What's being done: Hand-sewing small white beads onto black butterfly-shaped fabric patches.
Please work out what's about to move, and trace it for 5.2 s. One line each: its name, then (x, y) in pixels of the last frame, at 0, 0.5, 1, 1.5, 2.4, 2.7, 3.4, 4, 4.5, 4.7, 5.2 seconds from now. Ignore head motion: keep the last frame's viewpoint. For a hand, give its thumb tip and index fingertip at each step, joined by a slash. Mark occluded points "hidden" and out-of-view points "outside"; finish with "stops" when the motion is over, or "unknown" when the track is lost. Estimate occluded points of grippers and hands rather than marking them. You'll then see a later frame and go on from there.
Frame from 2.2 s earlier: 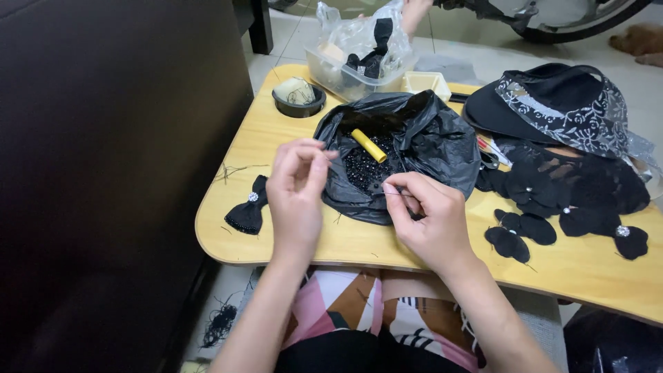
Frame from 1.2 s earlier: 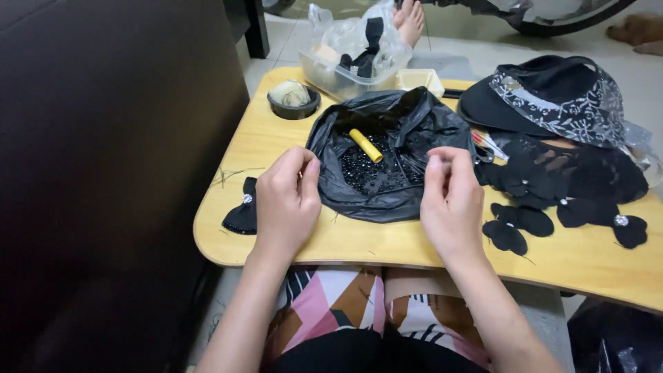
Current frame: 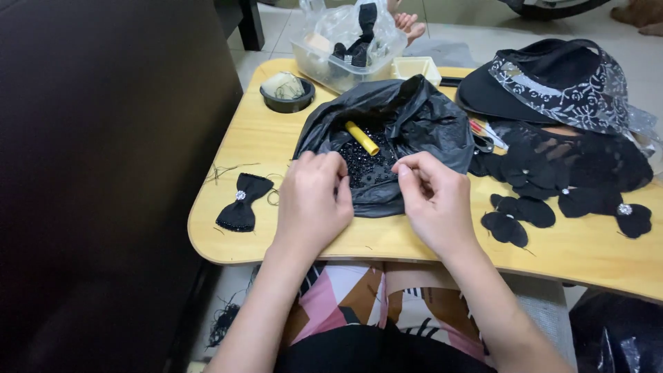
sewing needle with black thread: (395, 159) (392, 159) (393, 162) (400, 159) (362, 172) (362, 171) (363, 172) (384, 166) (404, 154) (406, 153) (395, 154)
left hand: (344, 182)/(343, 180) (359, 178)/(352, 178) (362, 170)/(358, 164) (351, 174)/(348, 147) (357, 162)/(346, 154) (356, 161)/(348, 154) (358, 163)/(350, 156) (370, 165)/(363, 157) (398, 157)/(386, 151) (400, 163)/(393, 162) (378, 146)/(374, 145)
right hand: (406, 167)/(392, 173) (402, 171)/(390, 175) (405, 171)/(391, 173) (416, 167)/(401, 169) (373, 180)/(360, 178) (377, 178)/(362, 175) (376, 180)/(362, 179) (395, 166)/(385, 175) (408, 166)/(397, 171) (408, 165)/(398, 172) (403, 165)/(393, 168)

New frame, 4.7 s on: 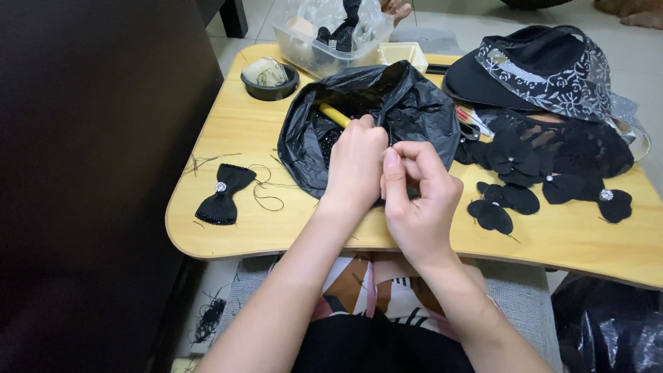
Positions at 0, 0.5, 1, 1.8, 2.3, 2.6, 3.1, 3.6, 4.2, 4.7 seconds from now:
sewing needle with black thread: (391, 140) (380, 141) (374, 143) (379, 146) (377, 144) (374, 143) (361, 148) stops
left hand: (386, 151)/(378, 151) (363, 135)/(358, 133) (364, 138)/(365, 135) (374, 147)/(374, 148) (370, 138)/(374, 139) (362, 145)/(364, 134) (355, 143)/(354, 131) (356, 142)/(352, 130) (358, 143)/(350, 130) (363, 147)/(350, 129)
right hand: (393, 152)/(382, 159) (388, 152)/(377, 155) (380, 153)/(371, 159) (385, 150)/(378, 154) (384, 149)/(380, 142) (382, 149)/(377, 145) (371, 154)/(361, 150) stops

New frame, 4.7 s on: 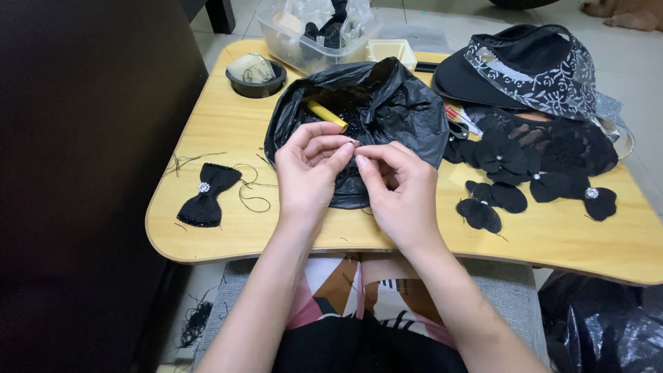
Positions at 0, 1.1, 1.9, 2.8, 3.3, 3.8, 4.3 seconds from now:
sewing needle with black thread: (354, 148) (376, 129) (351, 147) (349, 145) (358, 145) (364, 144) (381, 135)
left hand: (353, 146)/(340, 127) (346, 136)/(342, 120) (337, 125)/(339, 119) (345, 126)/(350, 121) (355, 138)/(349, 119) (360, 141)/(355, 125) (361, 146)/(360, 132)
right hand: (361, 155)/(353, 151) (383, 143)/(375, 135) (359, 155)/(353, 147) (358, 157)/(352, 150) (367, 154)/(361, 146) (372, 150)/(365, 146) (383, 145)/(382, 142)

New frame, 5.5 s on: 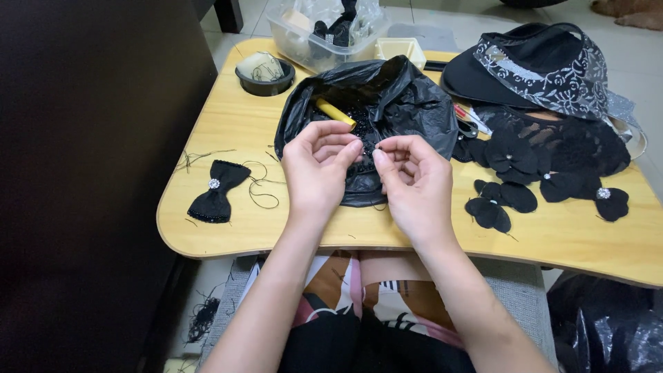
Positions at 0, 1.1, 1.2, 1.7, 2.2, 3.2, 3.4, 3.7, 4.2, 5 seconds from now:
sewing needle with black thread: (376, 142) (383, 136) (383, 135) (387, 142) (386, 145) (329, 115) (318, 111) (320, 113) (356, 131) (357, 132)
left hand: (359, 143)/(348, 127) (342, 123)/(333, 105) (348, 124)/(337, 105) (374, 140)/(356, 109) (378, 144)/(363, 112) (329, 115)/(321, 109) (315, 112)/(312, 109) (316, 110)/(318, 110) (353, 130)/(349, 116) (354, 129)/(351, 119)
right hand: (377, 153)/(377, 145) (382, 149)/(381, 143) (383, 149)/(382, 141) (395, 139)/(396, 136) (390, 146)/(393, 145) (369, 154)/(370, 155) (338, 194)/(337, 191) (349, 180)/(350, 173) (367, 157)/(362, 150) (368, 156)/(363, 150)

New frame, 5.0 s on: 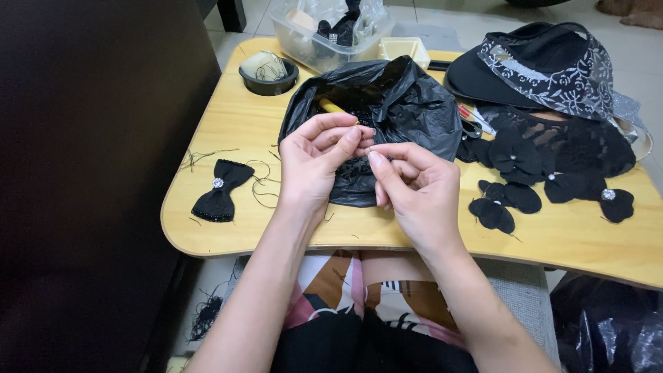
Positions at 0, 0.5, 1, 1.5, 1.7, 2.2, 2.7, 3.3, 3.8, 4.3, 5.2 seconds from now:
black fabric bow with rhinestone center: (220, 190) (220, 190) (220, 190) (220, 190) (220, 190) (220, 190) (213, 191) (244, 201) (287, 204) (305, 203) (316, 198)
sewing needle with black thread: (360, 132) (361, 132) (365, 136) (378, 144) (375, 149) (431, 125) (507, 119) (383, 111) (478, 148) hidden hidden
left hand: (358, 128)/(355, 118) (359, 129)/(358, 119) (364, 130)/(361, 118) (378, 145)/(374, 125) (377, 153)/(369, 124) (375, 167)/(371, 141) (225, 151)/(217, 131) (274, 160)/(264, 138) (326, 177)/(324, 156) (342, 210)/(341, 199) (332, 177)/(332, 167)
right hand: (372, 156)/(366, 149) (372, 155)/(366, 149) (372, 154)/(368, 148) (381, 148)/(390, 137) (378, 151)/(382, 134) (443, 108)/(445, 113) (508, 120)/(513, 125) (391, 119)/(385, 97) (328, 174)/(324, 193) (348, 181)/(349, 190) (354, 151)/(363, 167)

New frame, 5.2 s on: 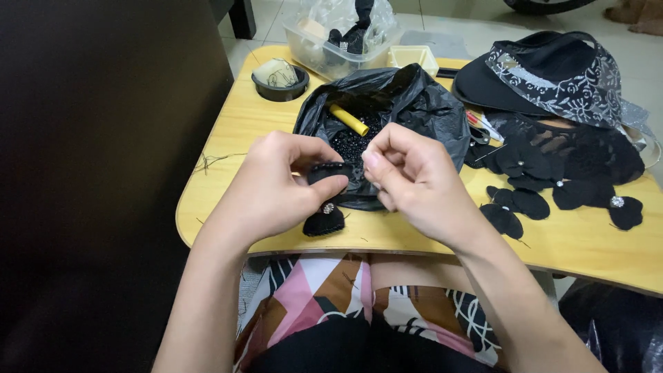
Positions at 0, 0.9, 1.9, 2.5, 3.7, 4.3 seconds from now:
black fabric bow with rhinestone center: (327, 201) (342, 205) (356, 205) (355, 204) (228, 197) (328, 226)
left hand: (343, 181)/(343, 171) (345, 179)/(353, 176) (365, 162)/(367, 171) (361, 158)/(365, 165) (238, 155)/(248, 160) (369, 181)/(375, 192)
right hand: (365, 156)/(374, 171) (368, 165)/(363, 167) (369, 162)/(365, 160) (375, 158)/(367, 156) (457, 155)/(453, 160) (389, 174)/(390, 180)

